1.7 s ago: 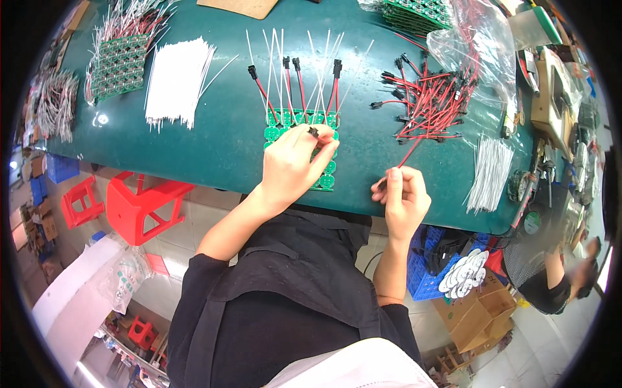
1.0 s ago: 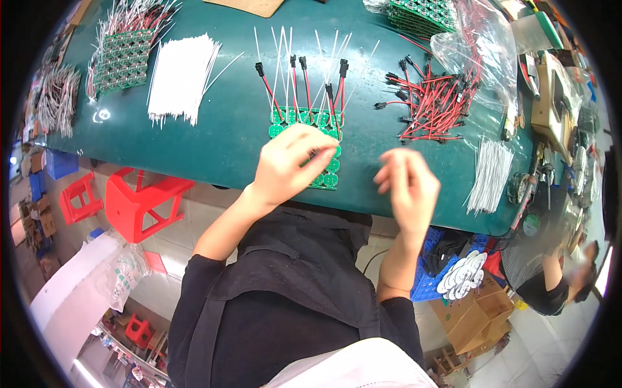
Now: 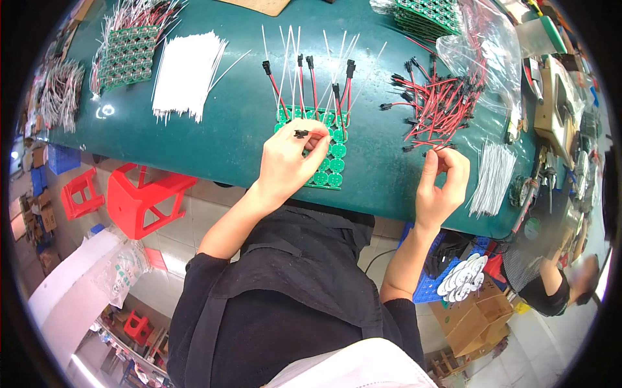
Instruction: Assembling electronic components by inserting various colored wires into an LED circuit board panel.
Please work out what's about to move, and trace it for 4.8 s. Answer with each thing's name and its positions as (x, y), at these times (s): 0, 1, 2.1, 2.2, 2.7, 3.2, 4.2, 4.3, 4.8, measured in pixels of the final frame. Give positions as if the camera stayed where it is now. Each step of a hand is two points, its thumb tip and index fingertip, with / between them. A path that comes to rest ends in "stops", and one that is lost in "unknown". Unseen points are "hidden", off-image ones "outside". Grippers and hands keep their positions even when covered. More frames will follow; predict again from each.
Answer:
red-black wire with plug: (311, 134) (326, 109) stops
red-black wire with plug: (439, 146) (267, 138) (288, 137) (288, 137) (292, 131) (305, 109) stops
red-black wire with plug: hidden hidden (420, 136) (420, 136) (419, 136) (380, 173) (266, 135) (267, 136) (270, 139)
red-black wire with plug: (418, 145) (418, 145) (418, 145) (418, 145) (418, 145) (418, 145) (409, 142) (414, 140) (458, 140)
left hand: (326, 140)/(323, 134) (301, 137)/(306, 128) (310, 137)/(307, 129) (310, 137)/(307, 128) (312, 136)/(307, 129) (318, 135)/(306, 132) (293, 133)/(291, 125) stops
right hand: (430, 150)/(438, 149) (439, 150)/(443, 142) (422, 156)/(425, 153) (421, 156)/(425, 153) (418, 158)/(423, 149) (382, 192)/(390, 172) (435, 160)/(438, 158) (437, 160)/(440, 159) (447, 162)/(445, 159)

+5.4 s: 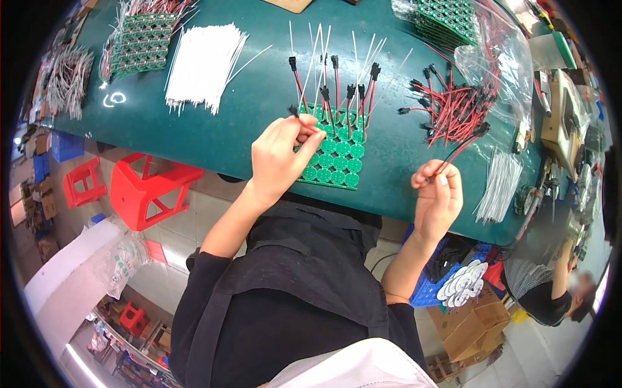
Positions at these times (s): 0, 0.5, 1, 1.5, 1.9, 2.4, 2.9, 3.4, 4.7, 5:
red-black wire with plug: (304, 121) (312, 100) stops
red-black wire with plug: (461, 148) (313, 156) (276, 138) (281, 138) (289, 91) stops
bunch of white wires: hidden hidden hidden hidden hidden hidden (198, 79) (224, 104) (270, 115) (271, 113)
bunch of grey wires: hidden hidden hidden hidden hidden hidden (507, 194) (440, 191) (345, 134) (332, 128)
left hand: (319, 132)/(312, 124) (329, 176)/(331, 162) (301, 135)/(299, 130) (302, 135)/(300, 130) (310, 129)/(294, 119) (210, 66)/(203, 70) (205, 70)/(203, 73) (246, 110)/(243, 98) (291, 131)/(288, 122) (290, 131)/(288, 123)
right hand: (439, 175)/(437, 171) (335, 176)/(341, 171) (441, 145)/(450, 152) (456, 158)/(457, 165) (495, 192)/(501, 193) (504, 196)/(507, 195) (512, 199)/(513, 201) (424, 175)/(425, 172) (313, 137)/(319, 134) (310, 134)/(314, 128)

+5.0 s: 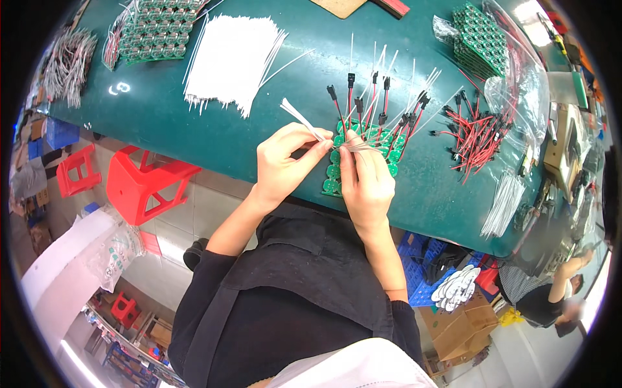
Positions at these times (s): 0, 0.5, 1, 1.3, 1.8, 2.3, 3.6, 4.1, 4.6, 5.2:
bunch of white wires: (307, 122) (332, 122) (354, 113) (328, 120) (327, 126) hidden (334, 138) (340, 138) (349, 135) (360, 141)
bunch of grey wires: (369, 145) (400, 157) (399, 155) (379, 142) (412, 164) (416, 155) (411, 159) (402, 156) (424, 164) (412, 152)
left hand: (326, 144)/(325, 135) (332, 146)/(333, 131) (333, 145)/(339, 119) (332, 144)/(329, 133) (340, 147)/(336, 140) (349, 148)/(345, 136) (349, 152)/(348, 144) (353, 153)/(353, 144) (354, 153)/(354, 144) (365, 157)/(365, 150)
right hand: (345, 148)/(352, 143) (365, 154)/(371, 151) (365, 153)/(372, 150) (360, 154)/(370, 144) (381, 161)/(387, 156) (389, 157)/(390, 151) (378, 156)/(384, 156) (375, 155)/(382, 151) (391, 159)/(398, 155) (384, 158)/(394, 150)

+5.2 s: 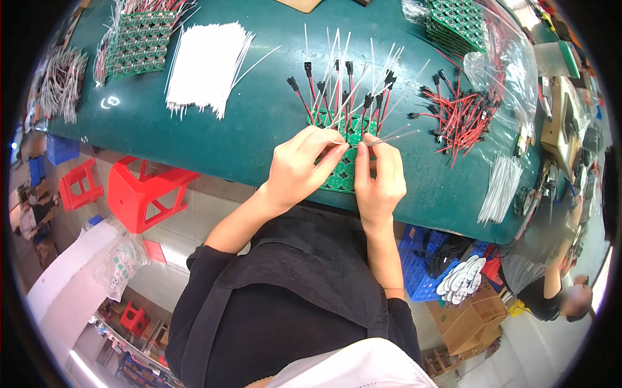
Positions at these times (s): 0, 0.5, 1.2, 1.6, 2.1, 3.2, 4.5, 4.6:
bunch of white wires: (333, 131) (338, 127) (333, 131) (346, 135) hidden hidden hidden hidden
bunch of grey wires: (391, 138) (411, 148) (406, 152) (391, 147) (498, 199) hidden hidden hidden
red-black wire with plug: hidden hidden hidden hidden hidden (388, 180) (361, 154) (361, 154)
left hand: (341, 147)/(339, 139) (344, 146)/(340, 139) (351, 149)/(351, 139) (360, 149)/(358, 142) (357, 145)/(356, 140) (366, 196)/(370, 179) (363, 160)/(363, 156) (362, 159)/(362, 155)
right hand: (362, 146)/(370, 137) (378, 150)/(385, 142) (377, 149)/(383, 141) (373, 150)/(384, 136) (495, 208)/(504, 199) (379, 189)/(387, 186) (440, 175)/(436, 180) (437, 179)/(434, 184)

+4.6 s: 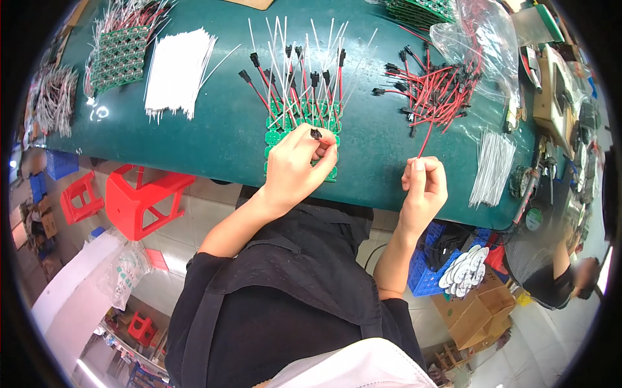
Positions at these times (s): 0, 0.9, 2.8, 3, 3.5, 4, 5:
red-black wire with plug: (319, 137) (331, 109) stops
red-black wire with plug: (424, 146) (298, 139) (320, 103) stops
red-black wire with plug: hidden hidden (358, 179) (281, 119) (282, 129) (279, 139) (302, 104)
red-black wire with plug: hidden hidden hidden (418, 118) (424, 145) (432, 146) (414, 156)
left hand: (331, 146)/(329, 141) (315, 147)/(314, 140) (337, 174)/(346, 162) (307, 137)/(303, 130) (303, 136)/(300, 129) (304, 137)/(299, 130) (311, 131)/(299, 124)
right hand: (415, 159)/(411, 166) (408, 129)/(426, 129) (400, 174)/(398, 165) (410, 117)/(424, 118) (414, 141)/(422, 140) (432, 146)/(448, 135) (412, 157)/(432, 149)

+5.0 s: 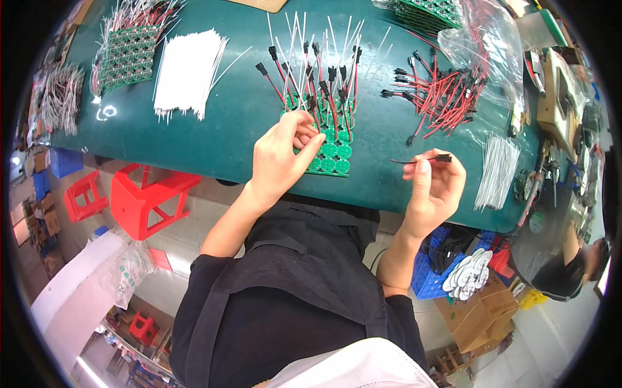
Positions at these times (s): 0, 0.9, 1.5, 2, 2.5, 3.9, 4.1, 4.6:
red-black wire with plug: (423, 160) (285, 132) (289, 138) (288, 137) (292, 135) (296, 105) stops
red-black wire with plug: (418, 130) (417, 125) (416, 127) (415, 127) (416, 127) (257, 145) (249, 129) (260, 134)
left hand: (322, 134)/(310, 127) (300, 138)/(299, 132) (301, 141)/(299, 134) (299, 140)/(296, 134) (299, 139)/(297, 135) (284, 140)/(288, 133) (276, 134)/(279, 128) (285, 135)/(283, 129)
right hand: (421, 161)/(440, 153) (409, 139)/(420, 145) (410, 142)/(419, 146) (410, 142)/(418, 146) (410, 142)/(418, 146) (408, 154)/(408, 157) (475, 161)/(476, 161) (492, 182)/(497, 182)

